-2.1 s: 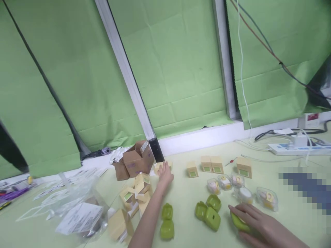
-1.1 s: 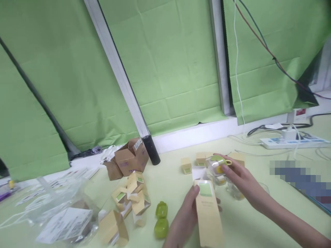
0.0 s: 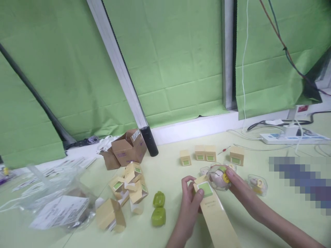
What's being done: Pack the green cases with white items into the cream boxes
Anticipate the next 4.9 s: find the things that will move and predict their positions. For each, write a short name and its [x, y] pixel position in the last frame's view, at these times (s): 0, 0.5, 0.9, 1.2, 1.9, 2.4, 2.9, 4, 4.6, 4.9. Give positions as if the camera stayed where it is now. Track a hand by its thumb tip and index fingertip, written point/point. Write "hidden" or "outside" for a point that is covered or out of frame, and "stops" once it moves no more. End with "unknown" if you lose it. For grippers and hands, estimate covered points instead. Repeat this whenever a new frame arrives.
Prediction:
cream box with green label: [211, 205] [213, 206] [208, 198] [186, 182] [204, 185] [213, 191] [211, 197] [178, 164] [181, 156] [182, 158]
green and clear case with white item: [220, 177] [218, 184] [222, 178] [220, 189] hidden hidden hidden hidden hidden hidden
left hand: [203, 189]/[194, 182] [207, 191]/[201, 183] [197, 185]/[193, 181] [174, 176]/[172, 170] [197, 186]/[188, 177] [216, 212]/[203, 179] [211, 212]/[205, 184] [181, 166]/[175, 160] [198, 168]/[192, 159] [211, 176]/[205, 164]
right hand: [224, 170]/[212, 166] [224, 176]/[211, 172] [226, 169]/[215, 170] [218, 174]/[211, 181] [216, 178]/[213, 169] [219, 177]/[212, 168] [218, 180]/[206, 169] [220, 169]/[211, 168] [207, 213]/[197, 195] [215, 172]/[212, 166]

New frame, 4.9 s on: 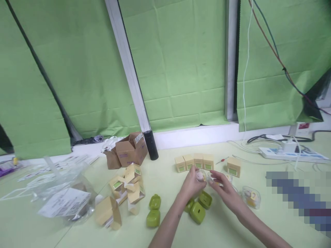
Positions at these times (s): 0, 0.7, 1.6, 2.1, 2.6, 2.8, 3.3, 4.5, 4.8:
green case shell: [198, 213] [198, 213] [191, 182] [204, 188] [205, 189] [207, 191] [202, 194] [201, 189] [200, 188]
white earbud-case-shaped item: [201, 176] [214, 198] [218, 194] [221, 192] [220, 195] [220, 195] [220, 193] [210, 184] [206, 189]
clear plastic case cover: [201, 176] hidden hidden [181, 185] stops
left hand: [207, 184]/[203, 172] [196, 186]/[201, 173] [194, 189]/[193, 177] [207, 195]/[207, 184] [209, 197]/[206, 184] [204, 194]/[205, 184] [204, 196]/[204, 195] [199, 190]/[197, 183] [200, 192]/[198, 184]
right hand: [211, 179]/[209, 174] [209, 186]/[209, 184] [214, 178]/[210, 176] [207, 188]/[207, 191] [208, 191]/[205, 193] [208, 190]/[205, 194] [206, 200]/[203, 180] [209, 185]/[206, 178] [204, 191]/[202, 183]

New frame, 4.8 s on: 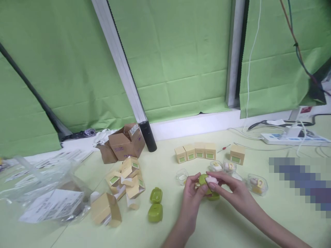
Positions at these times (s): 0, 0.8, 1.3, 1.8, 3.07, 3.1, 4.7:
green case shell: [204, 180] [208, 192] [214, 210] [212, 197] [225, 221] [225, 222] [225, 204]
white earbud-case-shaped item: [212, 181] [209, 199] [212, 208] [209, 200] hidden hidden hidden
clear plastic case cover: [182, 177] [182, 177] [182, 177] [182, 177] [216, 228] [216, 229] [216, 211]
cream box with green label: [130, 167] [130, 167] [130, 167] [130, 167] [130, 167] [130, 167] [170, 164]
left hand: [205, 185]/[202, 176] [210, 190]/[214, 187] [215, 195]/[218, 196] [207, 187]/[214, 197] outside/[216, 221] outside/[216, 221] [174, 168]/[161, 148]
right hand: [210, 184]/[206, 175] [212, 202]/[202, 186] [218, 200]/[217, 205] [215, 201]/[206, 187] [232, 232]/[213, 221] [230, 234]/[212, 222] [224, 209]/[215, 187]

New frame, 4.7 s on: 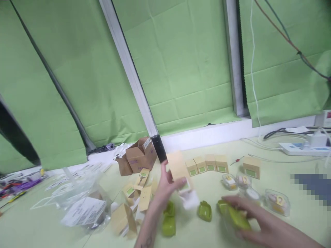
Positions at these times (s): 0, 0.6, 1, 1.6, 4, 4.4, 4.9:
cream box with green label: [180, 174] [232, 216] [204, 196] [214, 202] [183, 169] stops
green case shell: [205, 211] [205, 211] [205, 211] [205, 211] [205, 211] [203, 202] [199, 199]
white earbud-case-shaped item: [252, 195] [252, 195] [252, 195] [252, 195] [252, 195] [247, 191] [240, 186]
clear plastic case cover: [252, 197] [252, 197] [252, 197] [252, 197] [252, 197] [243, 187] [242, 184]
left hand: [184, 178]/[172, 160] [230, 210]/[221, 190] [198, 187]/[203, 186] [212, 194]/[214, 191] [204, 198]/[194, 186] [209, 210]/[205, 194] [200, 202]/[197, 189]
right hand: [238, 224]/[226, 200] [229, 191]/[225, 194] [233, 242]/[217, 200] [227, 226]/[216, 221] [291, 215]/[276, 204] [244, 194]/[239, 183] [243, 179]/[230, 180]

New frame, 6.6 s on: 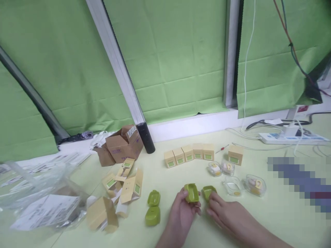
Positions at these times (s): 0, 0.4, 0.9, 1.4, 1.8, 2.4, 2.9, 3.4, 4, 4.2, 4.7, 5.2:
green case shell: [192, 193] [196, 189] [204, 192] [207, 194] [206, 195] [207, 205] [211, 202] [194, 191] [204, 207] [210, 212] [210, 218] [207, 217]
white earbud-case-shaped item: hidden [218, 217] [218, 217] [218, 217] [218, 217] hidden hidden [217, 192] [209, 204] [209, 208] [211, 209] [210, 213]
left hand: [189, 191]/[194, 188] [190, 190]/[195, 189] [201, 195]/[205, 189] [208, 201]/[207, 195] [209, 205]/[207, 197] [207, 204]/[205, 204] [200, 202]/[200, 185] [197, 195]/[189, 182] [208, 214]/[207, 196] [203, 202]/[206, 202] [203, 211]/[206, 207] [204, 210]/[208, 200]
right hand: [207, 209]/[209, 214] [215, 182]/[229, 204] [210, 193]/[207, 192] [208, 195]/[206, 199] [207, 199]/[208, 209] [214, 222]/[204, 183] [212, 219]/[205, 183] [216, 201]/[207, 186] [209, 209]/[197, 195] [208, 216]/[195, 200] [212, 208]/[208, 198] [208, 218]/[199, 208]

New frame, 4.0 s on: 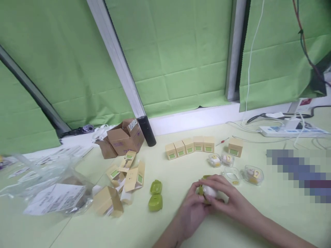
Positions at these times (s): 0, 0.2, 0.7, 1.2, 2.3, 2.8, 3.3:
green case shell: [204, 194] [210, 199] [209, 204] [206, 203] [211, 207] [229, 162] [228, 174]
white earbud-case-shaped item: [209, 192] [209, 196] [210, 196] [209, 200] [210, 204] [229, 160] [222, 179]
left hand: [208, 201]/[207, 185] [204, 190]/[206, 190] [203, 198]/[206, 194] [204, 197]/[208, 189] [202, 199]/[210, 194] [226, 184]/[220, 169] unknown
right hand: [208, 197]/[198, 184] [207, 202]/[196, 188] [212, 195]/[208, 187] [207, 204]/[200, 195] [209, 210]/[201, 204] [226, 172]/[220, 152] [228, 185]/[220, 163]

